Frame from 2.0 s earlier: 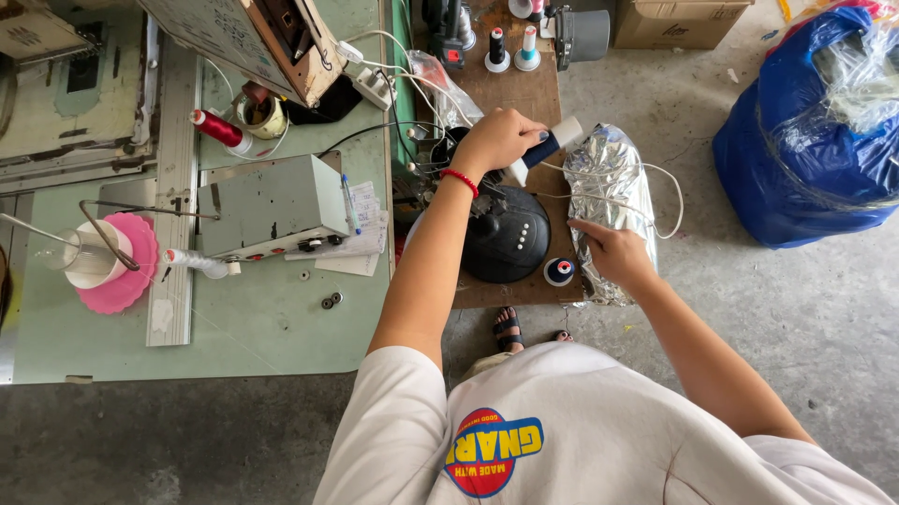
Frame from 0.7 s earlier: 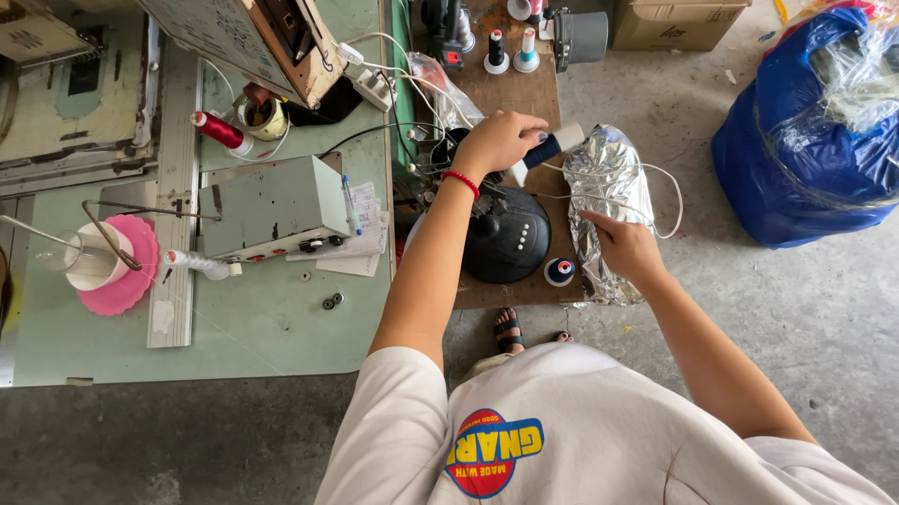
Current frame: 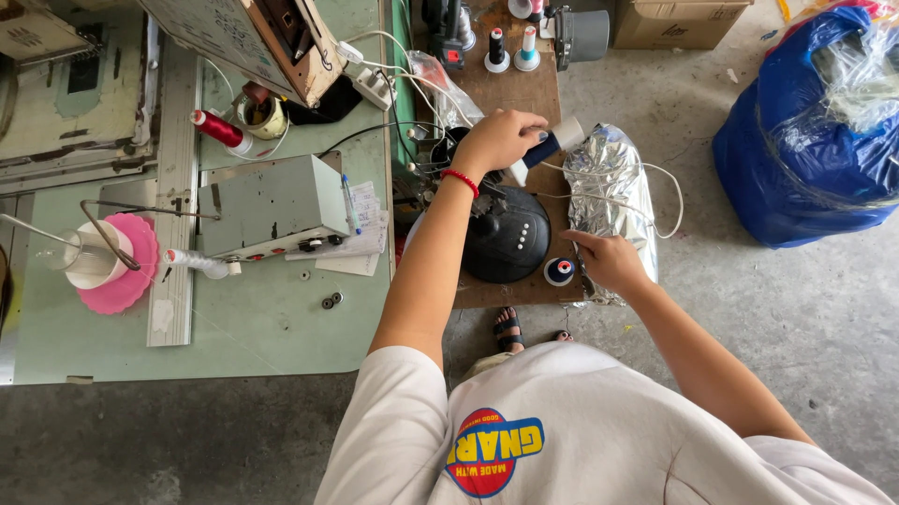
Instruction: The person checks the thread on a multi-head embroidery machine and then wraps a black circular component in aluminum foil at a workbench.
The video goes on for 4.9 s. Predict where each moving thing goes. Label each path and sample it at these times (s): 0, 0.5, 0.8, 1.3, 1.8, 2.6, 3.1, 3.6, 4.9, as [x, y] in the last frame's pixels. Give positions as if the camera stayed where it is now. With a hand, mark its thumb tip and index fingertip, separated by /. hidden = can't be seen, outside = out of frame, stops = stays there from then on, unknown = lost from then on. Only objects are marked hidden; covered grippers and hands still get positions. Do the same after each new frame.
white cone of navy thread: [542, 149] [540, 151] [527, 153] [520, 151] [518, 148] [530, 150] stops
left hand: [535, 137]/[547, 126] [533, 138]/[547, 126] [523, 139]/[538, 124] [517, 143]/[527, 128] [516, 141]/[526, 124] [526, 140]/[536, 123] [530, 140]/[539, 123] [532, 140]/[541, 124] [532, 132]/[543, 125]
right hand: [583, 248]/[564, 233] [591, 236]/[572, 219] [577, 254]/[558, 231] [563, 248]/[543, 241] [567, 243]/[545, 234] [573, 248]/[554, 232] [576, 253]/[557, 240] [582, 248]/[564, 233] [595, 231]/[578, 214]

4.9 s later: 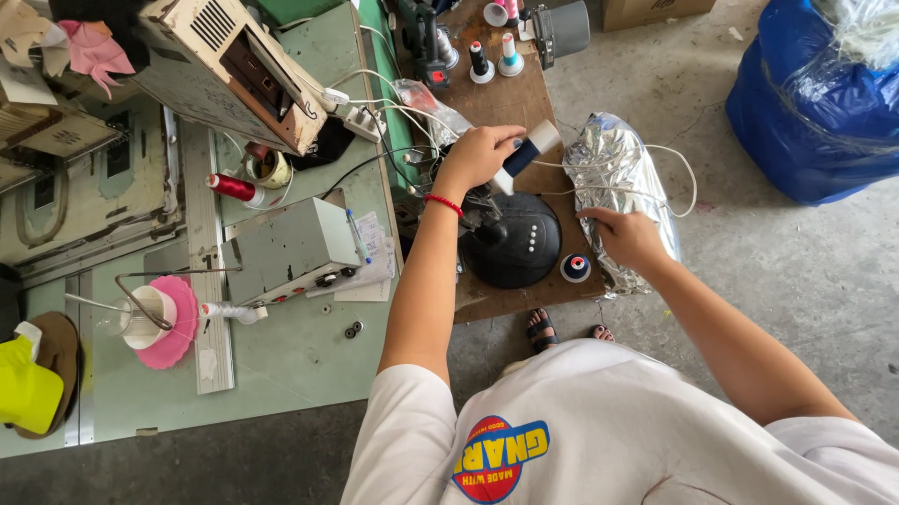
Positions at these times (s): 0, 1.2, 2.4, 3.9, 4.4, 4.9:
right hand: [600, 226]/[580, 212] [570, 247]/[555, 233] [584, 238]/[566, 226] [603, 223]/[584, 210] [597, 226]/[579, 212] [600, 225]/[577, 213]

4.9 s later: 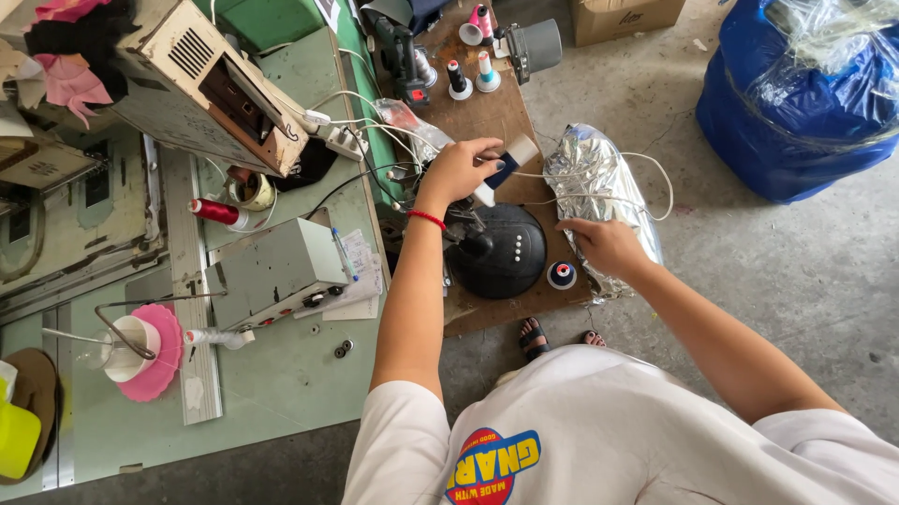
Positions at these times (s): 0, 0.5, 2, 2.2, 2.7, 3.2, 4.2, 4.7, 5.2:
right hand: [580, 235]/[557, 224] [577, 239]/[554, 231] [565, 259]/[545, 253] [573, 240]/[554, 231] [567, 253]/[548, 246] [566, 256]/[547, 247] [567, 254]/[548, 246] [570, 248]/[551, 238] [577, 238]/[557, 228]

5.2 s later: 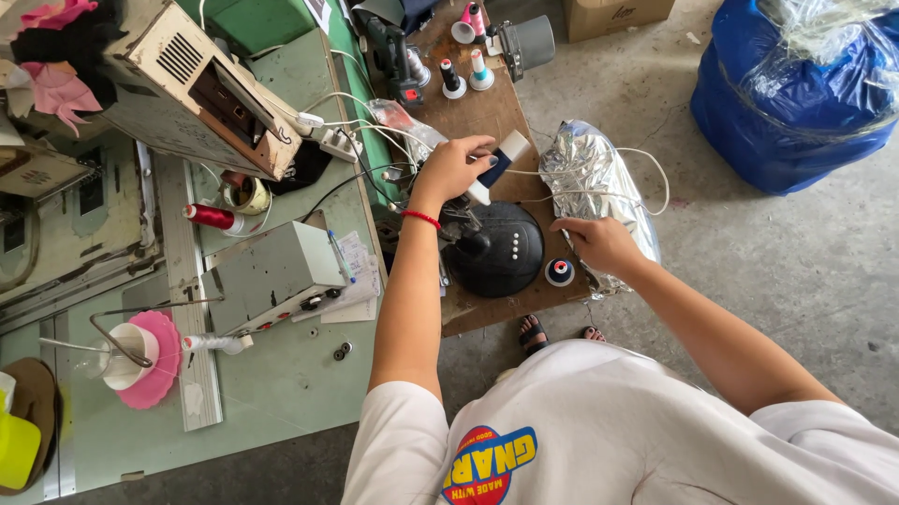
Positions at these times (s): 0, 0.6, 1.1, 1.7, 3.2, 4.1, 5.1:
right hand: [574, 234]/[554, 225] [573, 235]/[551, 226] [572, 236]/[551, 226] [574, 234]/[554, 225] [569, 240]/[549, 235] [567, 248]/[549, 242] [575, 232]/[554, 222]

